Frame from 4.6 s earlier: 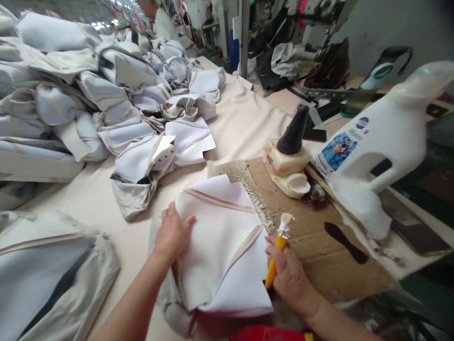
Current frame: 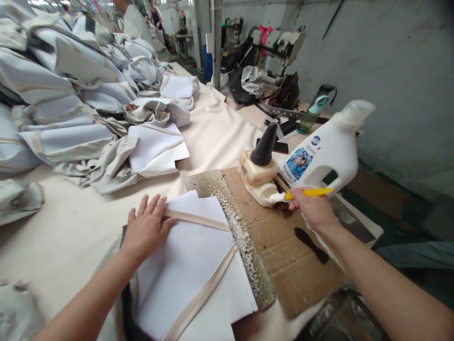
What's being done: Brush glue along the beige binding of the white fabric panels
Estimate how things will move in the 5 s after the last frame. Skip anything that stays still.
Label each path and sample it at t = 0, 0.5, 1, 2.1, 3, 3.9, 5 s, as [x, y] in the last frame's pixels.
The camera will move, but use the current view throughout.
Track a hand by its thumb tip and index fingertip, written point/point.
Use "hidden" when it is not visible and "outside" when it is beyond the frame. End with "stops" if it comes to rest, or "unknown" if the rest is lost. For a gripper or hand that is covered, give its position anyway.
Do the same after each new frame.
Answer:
yellow-handled glue brush: [302, 194] [307, 208] [293, 204] [255, 204] [236, 206] [236, 205] [244, 225]
left hand: [174, 217]/[168, 200] [202, 221]/[202, 207] [201, 221]/[202, 207] [210, 228]/[211, 213] stops
right hand: [290, 189]/[287, 195] [290, 204]/[286, 205] [288, 206]/[286, 199] [245, 200]/[246, 207] [227, 201]/[228, 209] [226, 204]/[228, 213] [236, 222]/[238, 232]

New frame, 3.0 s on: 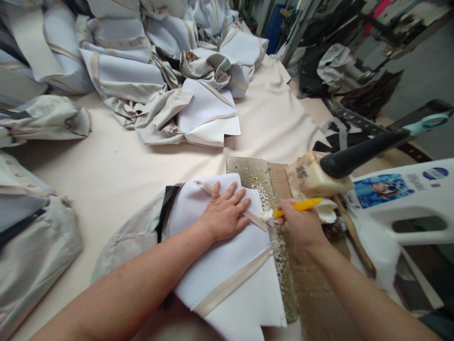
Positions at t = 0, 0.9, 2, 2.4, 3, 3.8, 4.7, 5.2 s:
yellow-handled glue brush: [291, 208] [295, 208] [299, 233] [313, 259] [313, 318] outside [340, 284] [343, 243]
white fabric panel with beige binding: [213, 254] [212, 253] [210, 248] [209, 246] [204, 246] [204, 252] [211, 249] [215, 248]
right hand: [280, 198]/[277, 207] [282, 202]/[278, 212] [290, 226]/[285, 237] [298, 249]/[291, 258] [298, 289]/[294, 307] outside unknown

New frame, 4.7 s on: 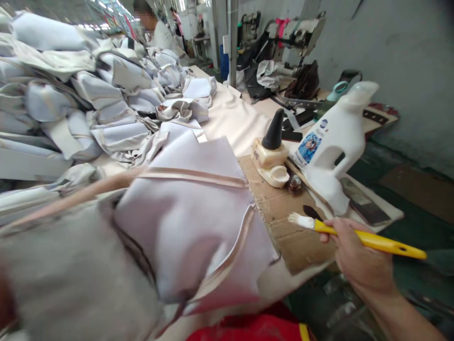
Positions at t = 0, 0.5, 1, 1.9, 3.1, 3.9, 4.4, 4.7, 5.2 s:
yellow-handled glue brush: [275, 210] [272, 186] [240, 179] [227, 162] [242, 181] [252, 189] [255, 196] [255, 188] [269, 204]

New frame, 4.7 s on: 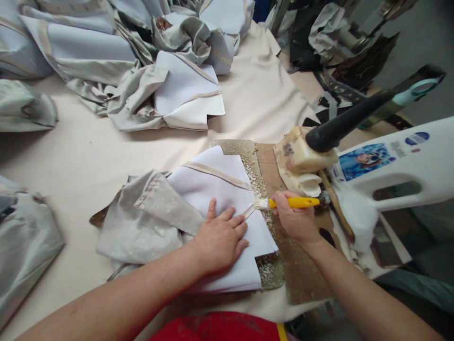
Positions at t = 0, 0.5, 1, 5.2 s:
yellow-handled glue brush: [285, 203] [302, 233] [308, 257] hidden
white fabric panel with beige binding: [195, 223] [193, 222] [193, 223] outside
left hand: [248, 242]/[248, 230] [249, 243]/[248, 231] [249, 243]/[249, 231] outside
right hand: [273, 192]/[271, 204] [286, 218]/[282, 228] [291, 248]/[286, 259] unknown

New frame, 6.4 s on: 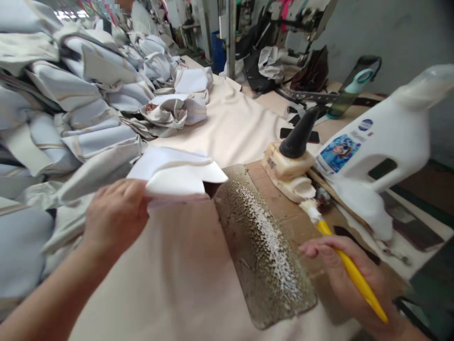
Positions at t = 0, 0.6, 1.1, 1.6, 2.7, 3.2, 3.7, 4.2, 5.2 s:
yellow-handled glue brush: [340, 254] [296, 262] [289, 267] [344, 184] [357, 203] [344, 200] [350, 206] [254, 177] [277, 207]
white fabric panel with beige binding: [170, 178] [219, 272] [225, 282] [229, 257] [231, 261] [229, 263] [226, 272] [226, 269] [224, 273]
left hand: [144, 197]/[146, 192] outside/[224, 335] [254, 244]/[246, 217] [257, 239]/[250, 216] [256, 238]/[250, 216] [256, 238]/[250, 216] [258, 242]/[251, 218] stops
right hand: [318, 251]/[312, 249] [286, 274]/[282, 261] [291, 276]/[279, 266] [333, 177]/[326, 185] [333, 196]/[332, 205] [332, 201]/[326, 194] [324, 199]/[324, 202] [242, 176]/[248, 185] [262, 206]/[268, 217]

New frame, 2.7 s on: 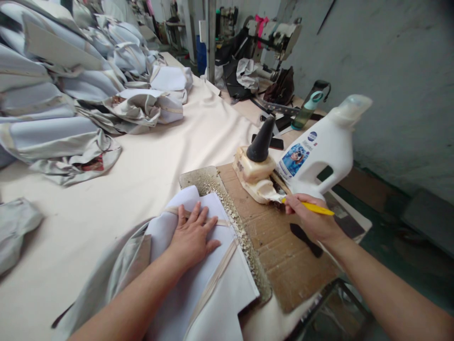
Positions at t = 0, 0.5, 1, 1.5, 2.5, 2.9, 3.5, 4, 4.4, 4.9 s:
yellow-handled glue brush: [302, 205] [294, 202] [298, 207] [221, 180] [239, 210] [244, 210] [246, 223] [259, 241] [252, 234] [263, 236]
white fabric panel with beige binding: [192, 267] [190, 270] [186, 280] [186, 276] [185, 281] [184, 280] [184, 281] [181, 280] [181, 277] [178, 270]
left hand: [219, 241]/[216, 219] [220, 241]/[216, 220] [221, 245]/[217, 221] [221, 246]/[217, 221] [220, 245]/[216, 222] [220, 246]/[216, 222] [220, 246]/[216, 222] [220, 245]/[216, 222] [219, 245]/[216, 222] [233, 313]/[235, 282]
right hand: [285, 199]/[285, 206] [284, 203]/[281, 197] [279, 201]/[279, 204] [210, 179]/[216, 188] [225, 209]/[231, 220] [230, 209]/[235, 220] [232, 220]/[236, 230] [242, 233]/[247, 246] [238, 227]/[241, 238] [247, 231]/[249, 241]

